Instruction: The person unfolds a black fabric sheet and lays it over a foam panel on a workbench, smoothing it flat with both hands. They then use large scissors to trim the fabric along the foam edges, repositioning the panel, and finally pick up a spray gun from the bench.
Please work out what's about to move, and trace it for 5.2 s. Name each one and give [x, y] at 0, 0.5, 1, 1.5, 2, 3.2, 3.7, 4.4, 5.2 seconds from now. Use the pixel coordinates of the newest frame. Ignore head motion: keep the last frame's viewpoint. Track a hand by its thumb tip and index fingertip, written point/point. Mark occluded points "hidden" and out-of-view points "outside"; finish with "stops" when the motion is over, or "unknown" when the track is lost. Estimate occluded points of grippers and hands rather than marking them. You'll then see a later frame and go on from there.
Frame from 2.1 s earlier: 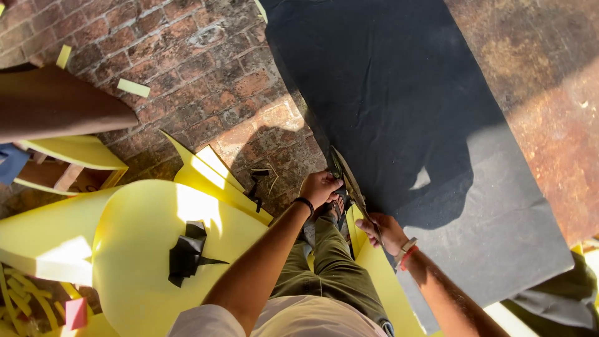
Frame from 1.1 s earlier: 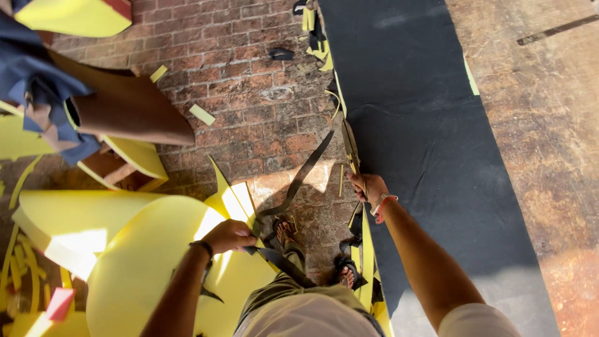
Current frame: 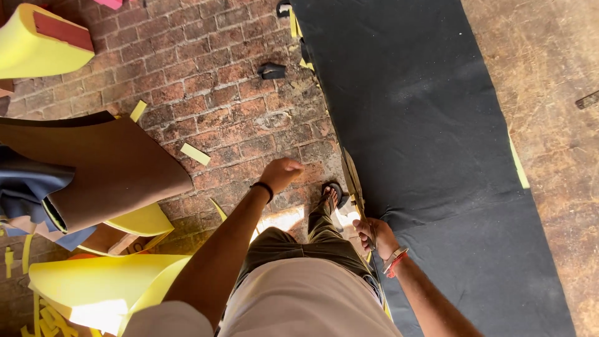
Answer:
large metal scissors: [357, 192] [354, 186] [353, 180] [354, 179] [349, 163] [334, 121] [326, 84] [322, 68] [322, 80]
black fabric strip: hidden hidden hidden hidden [333, 133] [320, 117] [315, 92] [303, 73] [305, 49]
left hand: [302, 172]/[301, 169] [331, 159]/[331, 156] [338, 149]/[335, 151] [339, 144]/[336, 148] [337, 144]/[332, 146] [319, 153]/[314, 150] [315, 162]/[310, 159] [279, 120]/[278, 118] [309, 49]/[307, 53]
right hand: [355, 221]/[360, 232] [351, 211]/[355, 222] [352, 203]/[357, 216] [354, 203]/[361, 216] [347, 185]/[353, 197] [329, 140]/[338, 156] [319, 100]/[328, 117] [315, 86]/[324, 100] [317, 99]/[325, 114]

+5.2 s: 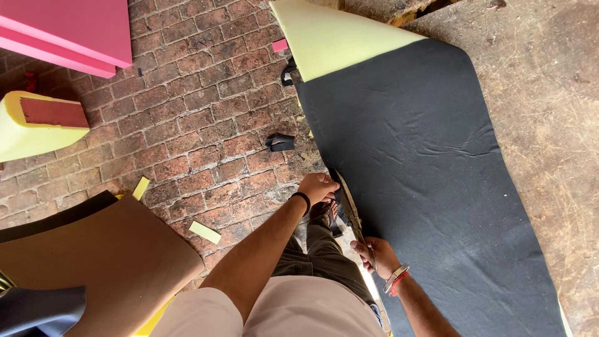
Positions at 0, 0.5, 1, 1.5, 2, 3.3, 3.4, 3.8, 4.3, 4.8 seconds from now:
large metal scissors: [353, 215] [347, 195] [326, 131] [348, 182] outside outside outside outside outside outside
foam panel covered with black fabric: [440, 211] [440, 211] [440, 211] [440, 211] [440, 211] [457, 298] [469, 315] outside outside [437, 312]
black fabric strip: [333, 183] [329, 190] [308, 156] [269, 190] hidden hidden hidden hidden hidden hidden
left hand: [338, 185]/[335, 185] [330, 197]/[326, 194] [306, 205]/[303, 200] [258, 180]/[261, 178] [325, 259]/[330, 252] outside outside outside outside outside
right hand: [351, 241]/[359, 254] [345, 218]/[352, 231] [324, 152]/[331, 165] [342, 204]/[344, 215] outside outside outside outside outside outside

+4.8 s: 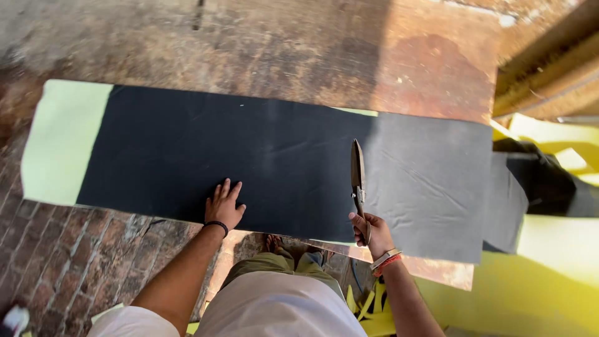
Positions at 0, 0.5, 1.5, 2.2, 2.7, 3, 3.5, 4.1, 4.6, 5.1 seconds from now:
large metal scissors: [358, 189] [216, 195] [171, 127] [132, 112] stops
foam panel covered with black fabric: [281, 168] [272, 146] [230, 129] [204, 133] [207, 133] [182, 129] stops
left hand: [243, 205]/[238, 181] [169, 210]/[155, 212] [105, 151]/[106, 148] [60, 130]/[68, 125] [72, 139]/[75, 133] [34, 134]/[39, 130] outside/[0, 99] outside outside/[1, 65] outside/[1, 48]
right hand: [351, 214]/[354, 226] [245, 215]/[255, 223] [194, 153]/[200, 163] [142, 158]/[159, 148] [136, 159]/[149, 154] [106, 129]/[115, 128] outside outside outside outside

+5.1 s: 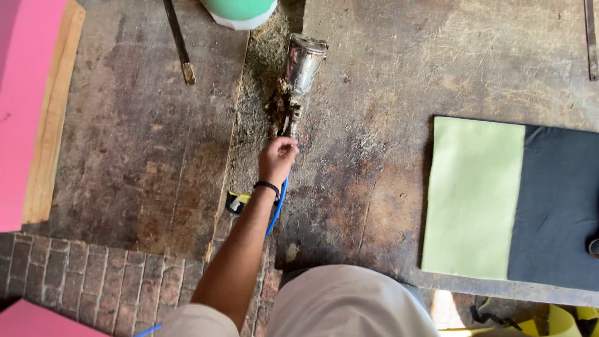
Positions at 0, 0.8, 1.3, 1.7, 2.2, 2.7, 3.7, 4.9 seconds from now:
metal spray gun with blue hose: [297, 84] [304, 89] [301, 97] [302, 129] [403, 176] outside outside outside
left hand: [295, 148]/[295, 144] [301, 137]/[290, 129] [290, 155]/[289, 155] [296, 180]/[296, 182] [369, 231]/[368, 221] [511, 265]/[505, 243] [440, 285]/[412, 291] [445, 310]/[421, 300]
right hand: outside [403, 162]/[390, 160] unknown

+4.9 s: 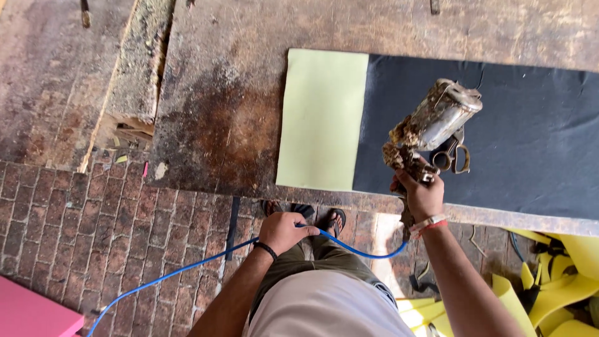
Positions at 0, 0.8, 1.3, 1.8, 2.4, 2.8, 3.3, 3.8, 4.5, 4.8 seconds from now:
metal spray gun with blue hose: [426, 133] [360, 92] [432, 62] [379, 137] [452, 85] [391, 146] [401, 76] [274, 62] [186, 47] [182, 46]
left hand: [318, 232]/[303, 227] [288, 225]/[273, 224] [302, 208]/[288, 207] [318, 232]/[304, 224] [316, 217]/[302, 213] [321, 239]/[307, 230] [298, 215]/[285, 210] [248, 171]/[247, 150] [203, 114]/[197, 99] [203, 108]/[200, 104]
right hand: [399, 169]/[402, 158] [345, 143]/[352, 121] [395, 109]/[407, 91] [373, 182]/[377, 162] [414, 134]/[424, 116] [383, 189]/[385, 171] [378, 128]/[384, 107] [260, 109]/[274, 92] [244, 145]/[251, 139] [261, 175]/[269, 170]

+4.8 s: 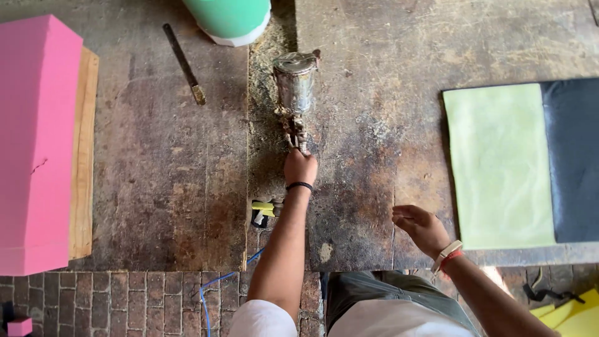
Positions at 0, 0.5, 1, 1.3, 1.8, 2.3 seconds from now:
metal spray gun with blue hose: [295, 98] [289, 99] [281, 83] [281, 83] [281, 92] [296, 96]
left hand: [308, 155]/[300, 150] [301, 152]/[279, 145] [313, 188]/[278, 174] [315, 181]/[291, 169] [292, 144]/[276, 132] [290, 149]/[285, 144]
right hand: [395, 219]/[394, 209] [428, 226]/[426, 215] [468, 265]/[465, 250] [462, 258]/[454, 246] [423, 231]/[413, 231] [431, 240]/[420, 242]

